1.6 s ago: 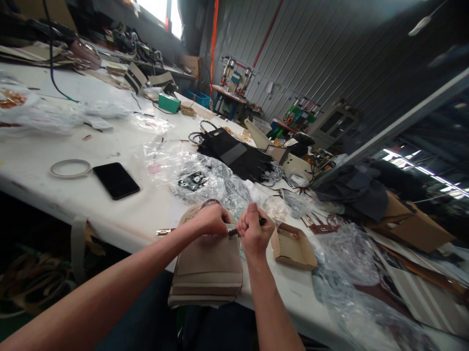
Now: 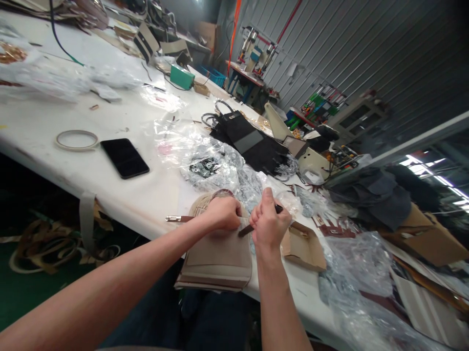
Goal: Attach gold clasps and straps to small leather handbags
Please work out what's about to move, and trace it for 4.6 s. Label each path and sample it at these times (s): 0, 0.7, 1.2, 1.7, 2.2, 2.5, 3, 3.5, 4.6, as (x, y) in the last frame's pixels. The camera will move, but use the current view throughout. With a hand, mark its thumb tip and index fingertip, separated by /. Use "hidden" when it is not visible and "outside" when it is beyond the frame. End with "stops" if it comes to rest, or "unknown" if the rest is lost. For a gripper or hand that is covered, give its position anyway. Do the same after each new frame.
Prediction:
small beige leather handbag: (217, 252) (217, 254) (217, 255) (218, 249) (218, 251) (217, 252) (219, 254) (218, 255) (203, 248)
flat dark metal file: (259, 221) (262, 222) (268, 209) (257, 211) (268, 227) (262, 229) (264, 225) (262, 224) (214, 211)
left hand: (233, 225)/(240, 222) (232, 228)/(240, 223) (236, 230)/(242, 222) (234, 227)/(241, 221) (234, 226)/(240, 221) (234, 225)/(240, 220) (217, 209)/(221, 204) (205, 214)/(202, 214) (201, 218)/(199, 217)
right hand: (269, 188)/(266, 215) (277, 194)/(268, 220) (282, 174)/(276, 202) (267, 186)/(261, 210) (285, 203)/(271, 226) (277, 205)/(264, 227) (280, 201)/(266, 222) (275, 195)/(263, 220) (226, 178)/(221, 209)

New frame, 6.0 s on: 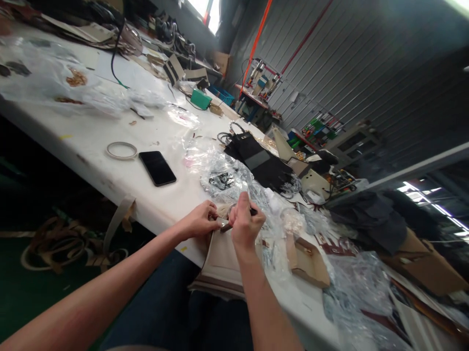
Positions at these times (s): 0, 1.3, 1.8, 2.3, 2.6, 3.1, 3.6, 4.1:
small beige leather handbag: (222, 256) (221, 257) (222, 261) (233, 261) (237, 261) (238, 261) (243, 256) (241, 260)
flat dark metal file: (239, 220) (240, 223) (246, 225) (300, 258) (300, 237) (303, 250) stops
left hand: (222, 228)/(217, 229) (219, 228)/(219, 226) (220, 228)/(217, 228) (225, 226)/(216, 226) (226, 226)/(217, 228) (233, 235)/(227, 228) (234, 232)/(227, 228) (232, 229)/(228, 227)
right hand: (246, 194)/(242, 219) (260, 196)/(249, 220) (243, 198)/(234, 219) (284, 215)/(291, 232) (279, 223)/(276, 224) (261, 248)/(257, 233) (263, 238)/(260, 222) (261, 238)/(256, 226)

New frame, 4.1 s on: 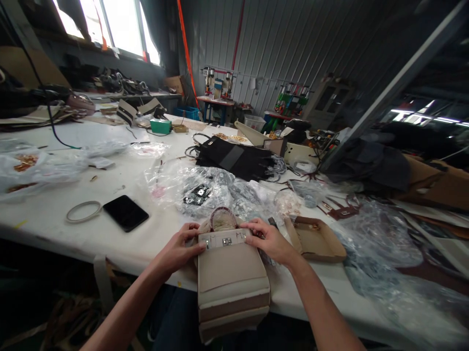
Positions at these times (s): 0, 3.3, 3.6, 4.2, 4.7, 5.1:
small beige leather handbag: (232, 272) (225, 279) stops
long strip of masking tape: (103, 281) (71, 298) (159, 286) (203, 292) (222, 272) (227, 260)
left hand: (208, 245)/(209, 242) (68, 282)/(77, 298) (154, 298)/(145, 315) (200, 307)/(198, 326) (222, 274)/(206, 304) (222, 262)/(210, 279)

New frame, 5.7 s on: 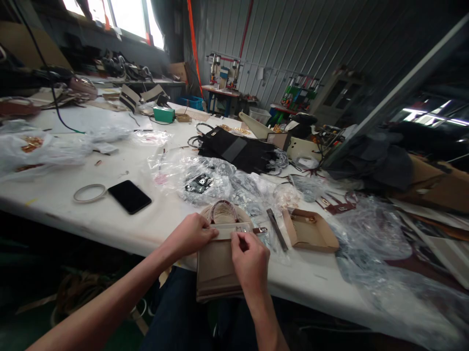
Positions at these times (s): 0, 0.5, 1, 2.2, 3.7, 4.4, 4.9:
long strip of masking tape: (222, 232) (220, 231) (216, 232) (203, 252) (206, 265) (214, 275) (207, 260)
left hand: (217, 231)/(204, 240) (217, 232)/(203, 240) (215, 238)/(203, 245) (206, 259)/(199, 282) (207, 265)/(205, 282) (205, 281)/(219, 279) (207, 261)/(212, 281)
right hand: (235, 232)/(232, 238) (233, 231)/(236, 237) (224, 232)/(220, 239) (228, 244)/(223, 235) (222, 262)/(212, 263) (231, 267)/(221, 268) (216, 243)/(216, 249)

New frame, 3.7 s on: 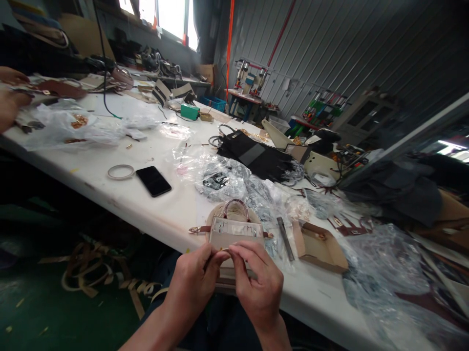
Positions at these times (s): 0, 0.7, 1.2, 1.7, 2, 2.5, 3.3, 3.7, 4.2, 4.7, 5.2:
long strip of masking tape: (222, 253) (229, 262) (223, 249) (221, 240) (221, 238) (220, 240) (221, 244) (225, 256) (211, 253) (243, 269) (254, 266)
left hand: (223, 252)/(219, 267) (219, 266)/(232, 268) (223, 250)/(224, 269) (230, 240)/(227, 258) (229, 237)/(227, 255) (229, 237)/(227, 254) (231, 245)/(228, 262) (241, 262)/(235, 282) (217, 260)/(218, 271) (247, 283)/(248, 288) (258, 272)/(247, 303)
right hand: (237, 253)/(229, 251) (247, 258)/(238, 257) (232, 235)/(231, 241) (225, 224)/(223, 230) (225, 223)/(223, 229) (224, 226)/(217, 227) (220, 228)/(222, 239) (221, 230)/(217, 235) (235, 246)/(224, 236) (252, 260)/(249, 262) (264, 257)/(259, 262)

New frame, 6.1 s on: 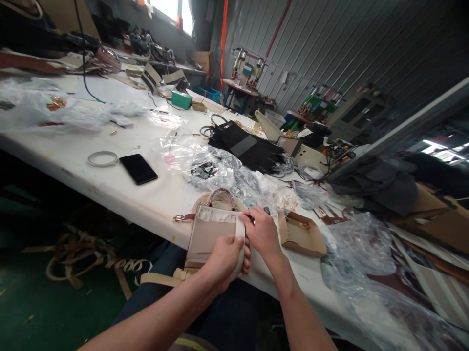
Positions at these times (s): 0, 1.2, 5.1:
small beige leather handbag: (215, 237) (215, 237) outside
right hand: (243, 215)/(242, 220) (239, 219)/(239, 231) outside

